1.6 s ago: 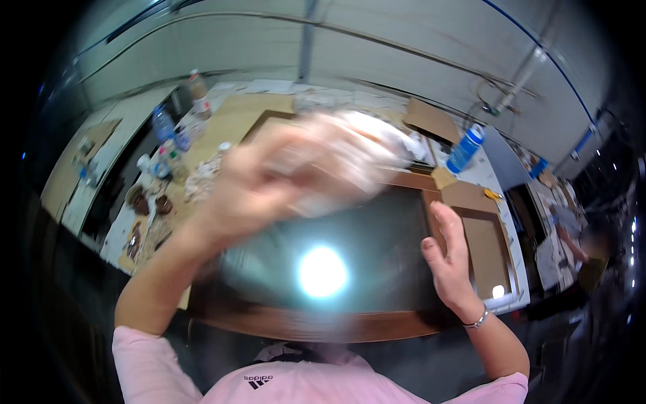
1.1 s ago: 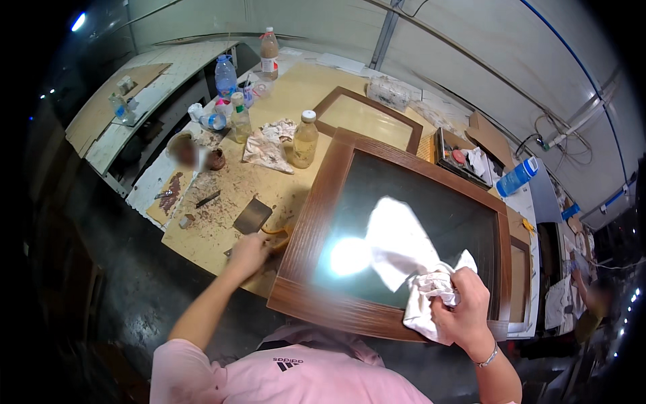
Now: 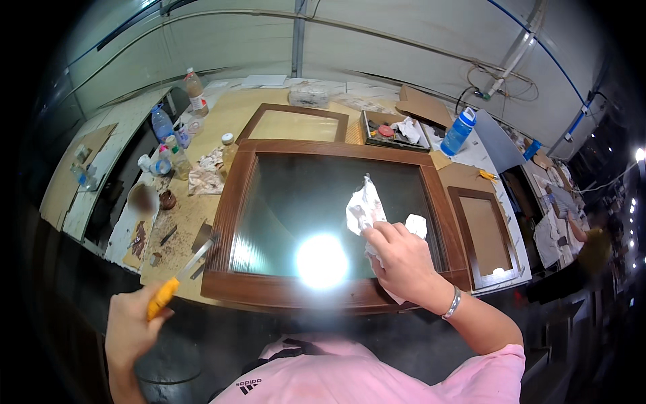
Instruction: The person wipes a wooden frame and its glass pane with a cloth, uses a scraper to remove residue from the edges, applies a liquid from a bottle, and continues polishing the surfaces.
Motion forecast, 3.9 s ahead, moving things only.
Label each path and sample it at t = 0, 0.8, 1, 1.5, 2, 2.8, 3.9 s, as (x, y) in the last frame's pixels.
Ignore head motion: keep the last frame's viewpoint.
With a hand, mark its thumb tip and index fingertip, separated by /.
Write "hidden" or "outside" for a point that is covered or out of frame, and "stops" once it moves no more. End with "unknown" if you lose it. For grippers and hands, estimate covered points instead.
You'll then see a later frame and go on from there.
stained white cloth: (373, 222) (467, 228) (458, 212) (463, 226) (445, 219) (450, 222) (468, 247)
wooden cabinet with glass pane: (333, 217) (347, 218) (343, 218) (338, 219) (339, 210) (340, 225) (362, 218)
yellow air blow gun: (165, 295) (287, 336) (317, 327) (171, 237) hidden hidden hidden
thin metal scraper blade: (198, 271) (198, 271) (198, 271) (198, 271) (198, 271) (178, 248) hidden
left hand: (179, 324)/(172, 296) (284, 356)/(280, 323) (300, 353)/(296, 319) (189, 260)/(183, 232) (240, 237)/(233, 232) (175, 245)/(175, 240) (418, 212)/(422, 210)
right hand: (376, 255)/(373, 241) (465, 227)/(464, 213) (450, 225)/(455, 215) (458, 236)/(463, 224) (446, 247)/(445, 231) (440, 249)/(443, 234) (458, 264)/(467, 249)

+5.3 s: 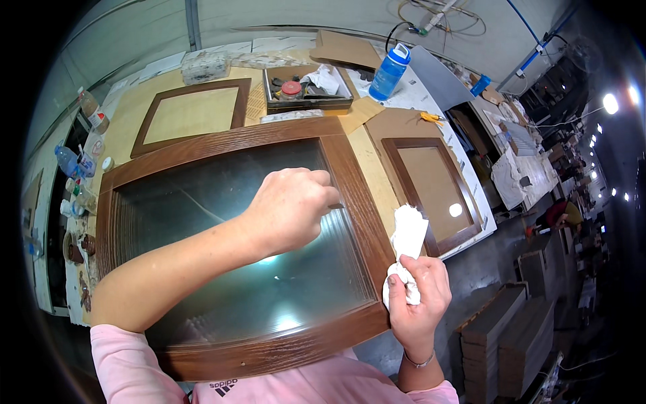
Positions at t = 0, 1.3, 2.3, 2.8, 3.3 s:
stained white cloth: (406, 252) (406, 253) (404, 253) (401, 246) (422, 254)
wooden cabinet with glass pane: (242, 242) (240, 246) (238, 242) (257, 234) (232, 245)
thin metal scraper blade: (336, 206) (337, 208) (339, 214) (155, 294) (98, 317)
left hand: (318, 209)/(322, 206) (322, 207)/(329, 204) (321, 210)/(330, 205) (297, 298)/(321, 294) (112, 310)/(112, 303)
right hand: (392, 277)/(404, 259) (392, 279)/(403, 259) (392, 279)/(402, 260) (386, 271)/(394, 254) (428, 267)/(428, 254)

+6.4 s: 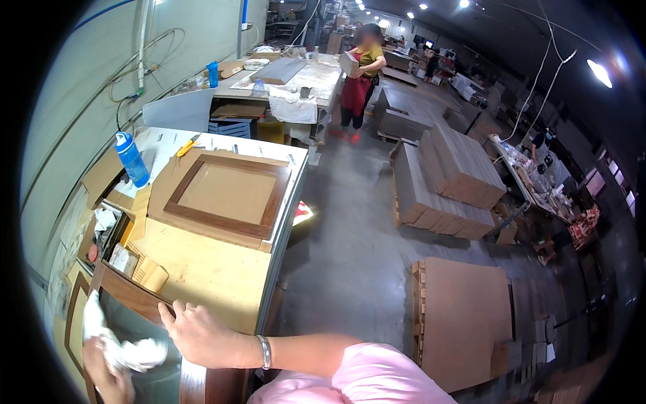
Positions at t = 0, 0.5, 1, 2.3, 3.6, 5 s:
stained white cloth: (121, 341) (95, 334) hidden (92, 357) outside (155, 380)
wooden cabinet with glass pane: (146, 348) (142, 363) (138, 371) (148, 380) outside (146, 393)
right hand: (180, 332)/(167, 302) (179, 333)/(165, 304) (179, 336)/(165, 305) (192, 327)/(174, 301) outside (180, 375)/(162, 379)

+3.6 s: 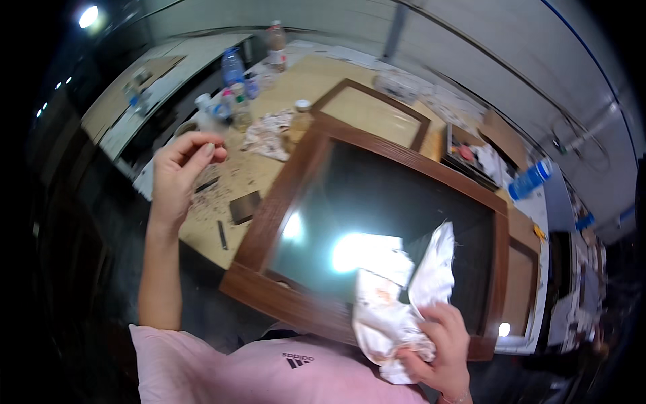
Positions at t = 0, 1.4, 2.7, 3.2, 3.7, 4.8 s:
stained white cloth: (399, 303) (442, 288) (441, 286) (505, 320) (493, 320) (493, 297)
wooden cabinet with glass pane: (389, 232) (395, 242) (390, 245) (393, 238) stops
thin metal scraper blade: (222, 234) (424, 184) (430, 211) (387, 165) (215, 227) hidden
left hand: (215, 152)/(223, 149) (402, 178)/(420, 176) (409, 196)/(421, 194) (350, 162)/(359, 161) (208, 228)/(209, 224) (176, 271)/(171, 255)
right hand: (406, 354)/(424, 329) (451, 320)/(453, 304) (444, 323)/(447, 304) (516, 342)/(527, 323) (504, 335)/(509, 319) (450, 351)/(456, 344)

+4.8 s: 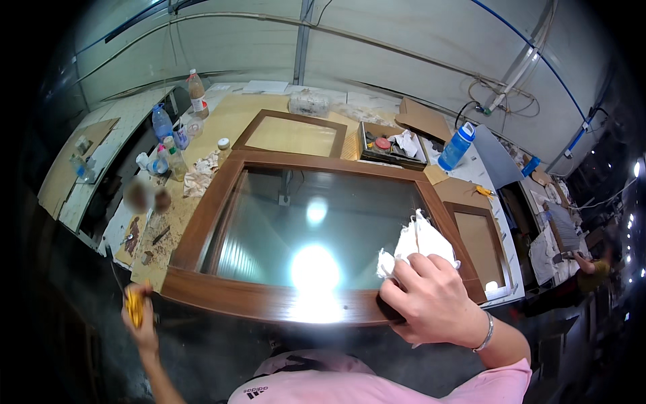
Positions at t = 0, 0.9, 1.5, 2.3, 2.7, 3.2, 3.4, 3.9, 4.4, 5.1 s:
stained white cloth: (419, 247) (415, 249) (407, 256) (399, 256) (403, 256) (413, 262) (389, 284) (255, 274) (262, 244) (259, 176)
wooden cabinet with glass pane: (323, 230) (328, 229) (330, 230) (321, 228) (325, 224) (324, 228) (310, 226) (333, 233) (333, 240) (330, 244)
yellow air blow gun: (134, 303) (283, 362) (221, 387) (183, 367) (183, 254) (187, 223) (185, 233) stops
left hand: (154, 305)/(146, 291) (295, 374)/(277, 365) (237, 394)/(221, 390) (199, 366)/(196, 365) (194, 255)/(191, 268) (195, 223)/(183, 228) (188, 200)/(188, 187) (221, 301)/(236, 276) (219, 253)/(237, 234) (221, 183)/(233, 168)
right hand: (400, 307)/(401, 298) (393, 309)/(397, 298) (379, 319)/(389, 300) (373, 319)/(382, 297) (381, 323)/(388, 297) (394, 323)/(393, 297) (397, 308)/(394, 293) (306, 339)/(308, 289) (307, 336)/(305, 288) (309, 326)/(304, 295)

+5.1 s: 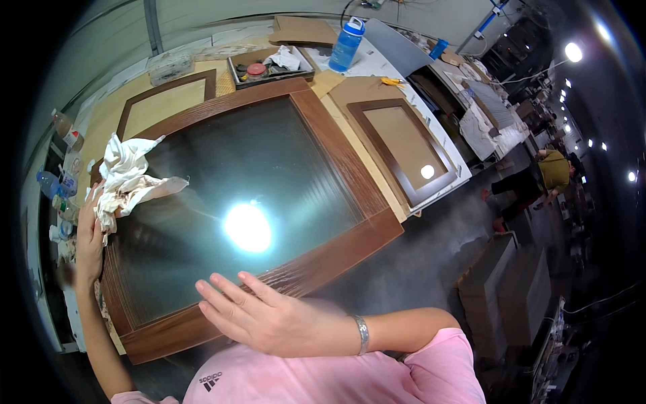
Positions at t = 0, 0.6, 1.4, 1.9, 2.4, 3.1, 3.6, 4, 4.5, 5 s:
stained white cloth: (126, 182) (159, 160) (229, 128) (264, 173) (196, 188) (96, 271) (134, 288) (137, 260) (125, 240) (132, 245)
wooden cabinet with glass pane: (237, 202) (239, 199) (243, 198) (225, 187) stops
white-capped bottle of yellowish liquid: (98, 180) (98, 180) (98, 180) (98, 180) (98, 180) (98, 180) (98, 180) (116, 180) (97, 199) (109, 175)
left hand: (97, 217)/(101, 192) (129, 184)/(133, 147) (220, 163)/(230, 147) (139, 199)/(146, 197) (174, 276)/(136, 226) (92, 285)/(100, 263) (94, 264)/(95, 245) (116, 253)/(117, 238) (107, 231)/(109, 219) (114, 238)/(116, 226)
right hand: (239, 329)/(213, 301) (376, 214)/(374, 192) (369, 213)/(381, 176) (335, 151)/(325, 139) (178, 65)/(169, 78) (44, 183)/(48, 184) (115, 162)/(121, 145) (113, 175)/(125, 159) (100, 207)/(100, 195) (114, 208)/(112, 201)

